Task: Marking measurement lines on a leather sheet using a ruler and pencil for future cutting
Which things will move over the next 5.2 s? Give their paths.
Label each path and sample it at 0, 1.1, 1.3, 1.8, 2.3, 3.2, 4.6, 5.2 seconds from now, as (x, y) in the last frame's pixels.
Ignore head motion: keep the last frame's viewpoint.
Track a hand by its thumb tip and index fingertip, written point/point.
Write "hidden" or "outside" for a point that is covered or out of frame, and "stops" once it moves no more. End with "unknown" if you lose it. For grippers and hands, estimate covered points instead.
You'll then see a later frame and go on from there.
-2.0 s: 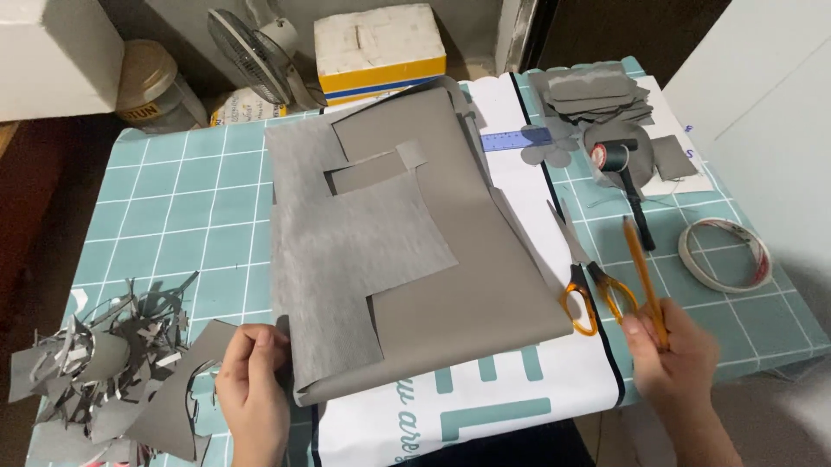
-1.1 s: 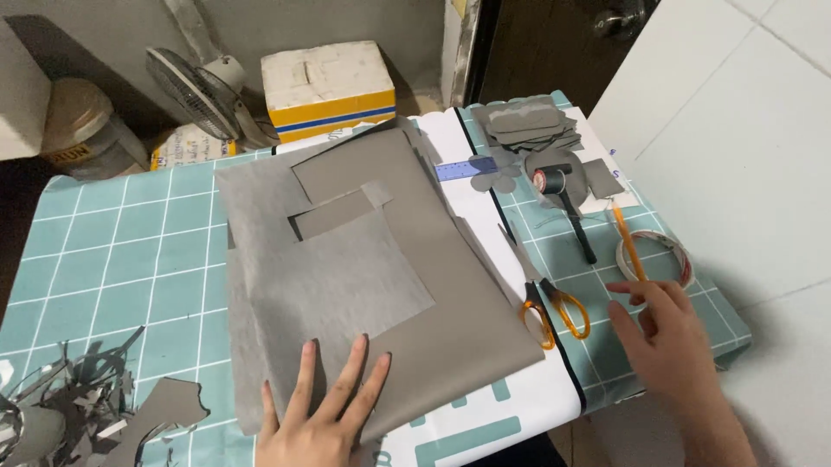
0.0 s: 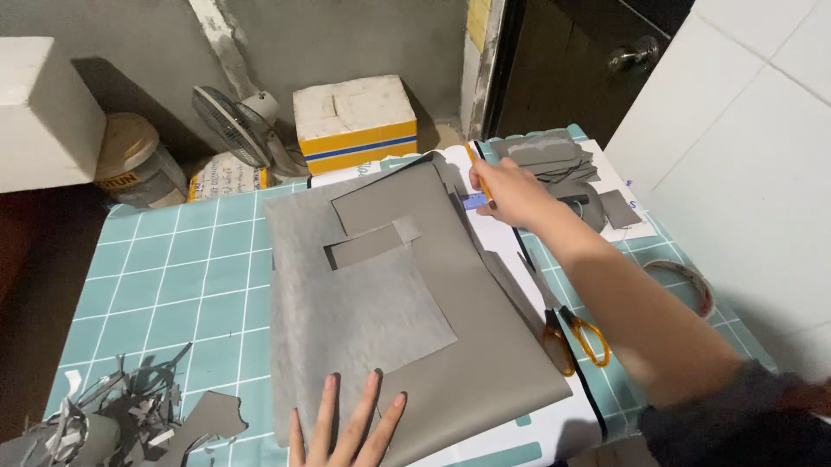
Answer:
orange pencil: (480, 178) (487, 168) (513, 146) (687, 147) (568, 303) (594, 289) (599, 270) (600, 272)
translucent blue ruler: (475, 201) (478, 194) (484, 173) (559, 128) (454, 330) (474, 345) (485, 334) (487, 333)
left hand: (383, 419)/(401, 390) (401, 456)/(393, 393) (367, 446)/(393, 393) (381, 456)/(403, 395) outside/(396, 431) (452, 433)/(441, 388) (463, 426)/(448, 370) (466, 422)/(452, 372)
right hand: (478, 213)/(481, 190) (484, 203)/(485, 175) (510, 183)/(516, 160) (649, 175)/(678, 156) (534, 318)/(579, 318) (563, 314)/(602, 301) (577, 277)/(594, 282) (577, 282)/(595, 285)

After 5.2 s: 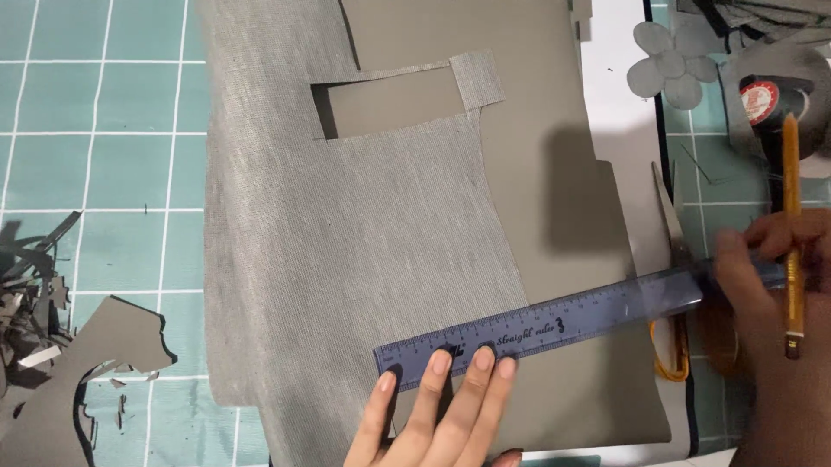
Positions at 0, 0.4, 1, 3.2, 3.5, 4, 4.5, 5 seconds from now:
orange pencil: (792, 235) (790, 236) (792, 235) (723, 204) (539, 292) (549, 293) (589, 313) (665, 292)
translucent blue ruler: (584, 315) (582, 314) (581, 316) (566, 325) (600, 326) (596, 323) (511, 345) (567, 333)
left hand: (521, 460)/(505, 359) (521, 454)/(503, 353) (521, 454)/(505, 353) (506, 461)/(499, 361) outside/(498, 365) outside/(500, 366) (504, 461)/(495, 361) outside/(497, 362)
right hand: (730, 235)/(770, 254) (728, 234)/(763, 258) (730, 236)/(769, 251) (646, 244)/(649, 258) (443, 272)/(496, 321) (444, 268)/(504, 316) (464, 292)/(544, 341) (547, 265)/(627, 320)

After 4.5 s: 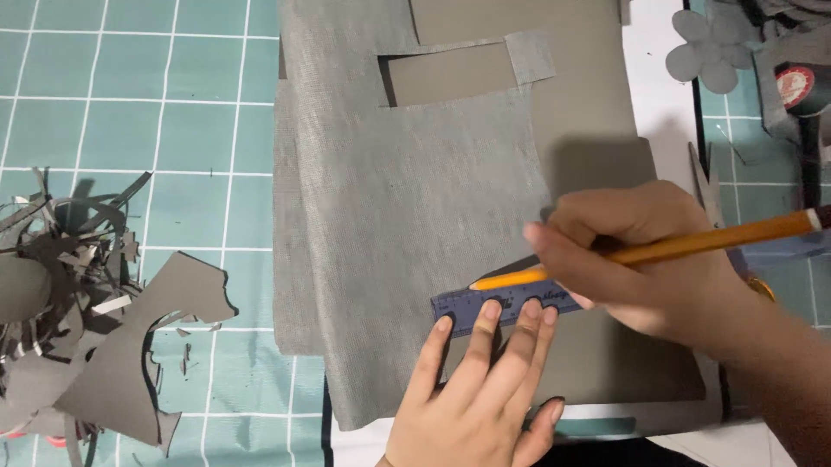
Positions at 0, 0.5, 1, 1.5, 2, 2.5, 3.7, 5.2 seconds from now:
orange pencil: (656, 250) (723, 236) (758, 236) (788, 204) outside (652, 412) (582, 318) (557, 289)
translucent blue ruler: (565, 297) (621, 284) (631, 279) (623, 291) (635, 328) (453, 252) (394, 139) (386, 92)
left hand: (560, 402)/(548, 312) (567, 406)/(550, 313) (567, 404)/(550, 313) (564, 412)/(555, 326) outside/(554, 401) (349, 382)/(366, 314) (430, 268)/(415, 184) (424, 249)/(414, 171)
right hand: (530, 237)/(608, 281) (603, 218)/(684, 266) (658, 204)/(728, 256) outside/(755, 209) (748, 286)/(791, 327) (584, 387)/(611, 388) (533, 270)/(545, 282) (520, 266)/(542, 290)

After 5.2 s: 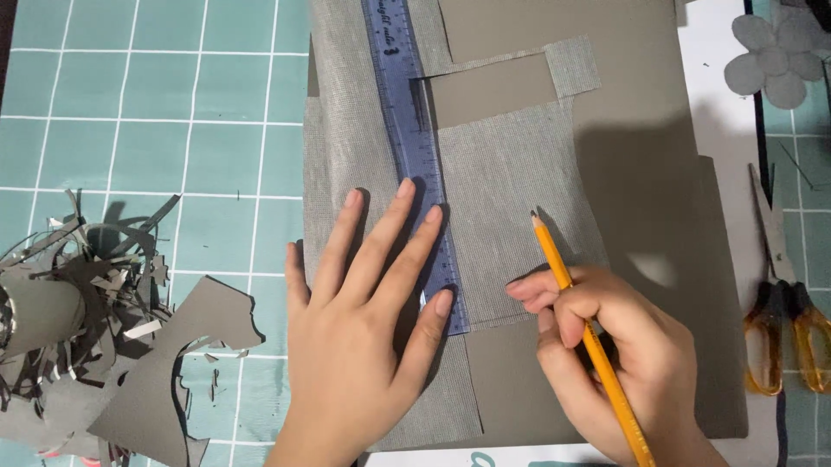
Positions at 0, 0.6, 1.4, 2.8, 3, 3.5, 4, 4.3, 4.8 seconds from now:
orange pencil: (593, 348) (642, 346) (606, 399) (596, 381) (600, 383) (582, 381) (574, 382) (634, 342) (633, 326)
left hand: (448, 295)/(438, 213) (446, 291)/(438, 212) (444, 291)/(437, 214) (424, 292)/(435, 213) (424, 293)/(435, 213) (423, 294)/(436, 216) (422, 302)/(435, 222) (419, 304)/(432, 226) (426, 301)/(430, 221)
right hand: (552, 316)/(577, 349) (661, 327)/(595, 312) (556, 347)/(531, 388) (542, 334)/(516, 345) (535, 335)/(523, 344) (497, 337)/(492, 325) (501, 332)/(481, 307) (516, 296)/(517, 286) (496, 244)/(524, 297)

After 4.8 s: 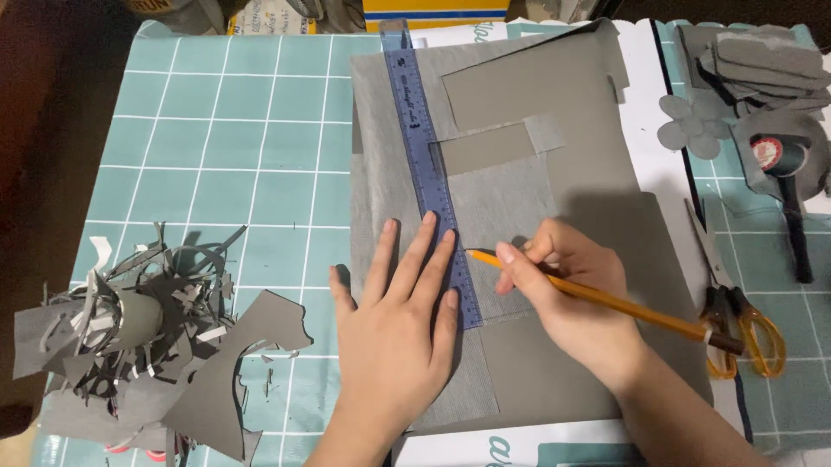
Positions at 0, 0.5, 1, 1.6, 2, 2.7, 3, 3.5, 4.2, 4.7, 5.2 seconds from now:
orange pencil: (604, 300) (602, 302) (633, 333) (653, 343) (595, 348) (726, 301) (730, 290) (823, 229) (798, 233) (781, 235) (761, 224)
translucent blue ruler: (427, 171) (427, 167) (427, 172) (427, 172) (414, 196) (548, 188) (572, 175) (598, 191) (595, 230) (612, 248) (605, 241)
left hand: (450, 293)/(452, 233) (451, 292)/(453, 233) (450, 294)/(451, 236) (452, 294)/(452, 236) (422, 310)/(444, 259) (436, 364)/(476, 334) (481, 386)/(504, 341) (503, 396)/(517, 357) (507, 370)/(524, 357) (587, 358)/(557, 279) (578, 352)/(545, 273)
right hand: (501, 248)/(525, 286) (499, 251)/(521, 287) (514, 286)/(566, 312) (525, 303)/(577, 327) (507, 284)/(522, 284) (655, 292)/(684, 263) (673, 258)/(702, 255) (723, 176)/(787, 213) (699, 191)/(774, 218) (682, 202)/(754, 216) (684, 208)/(729, 200)

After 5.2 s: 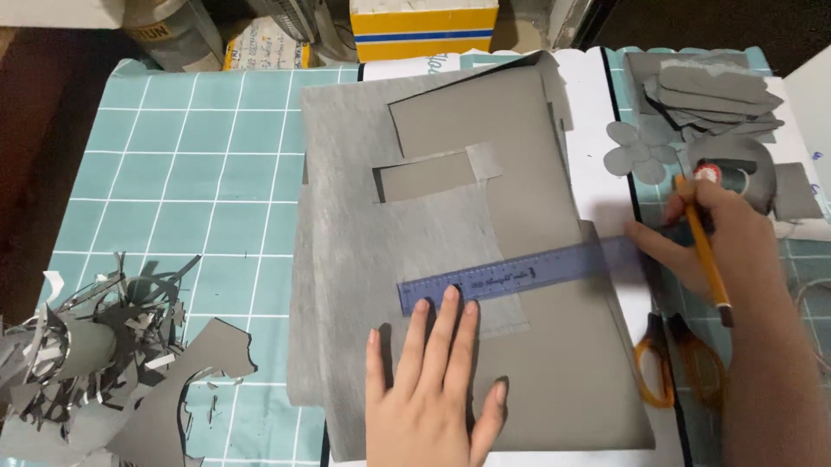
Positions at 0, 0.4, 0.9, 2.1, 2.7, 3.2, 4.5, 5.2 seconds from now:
orange pencil: (702, 249) (710, 255) (712, 258) (637, 285) (503, 225) (528, 215) (677, 391) (777, 403)
translucent blue ruler: (545, 267) (550, 267) (546, 268) (535, 272) (561, 270) (580, 267) (594, 347) (737, 309)
left hand: (502, 381)/(471, 303) (499, 375)/(459, 296) (493, 368)/(457, 293) (495, 377)/(465, 300) (497, 384)/(464, 304) (495, 382)/(466, 306) (449, 440)/(468, 446) (451, 348)/(452, 310)
right hand: (631, 232)/(674, 225) (635, 231)/(678, 227) (637, 233)/(679, 228) (527, 236)/(504, 255) (411, 234)/(449, 267) (439, 238)/(474, 267) (599, 353)/(662, 345) (764, 340)/(804, 363)

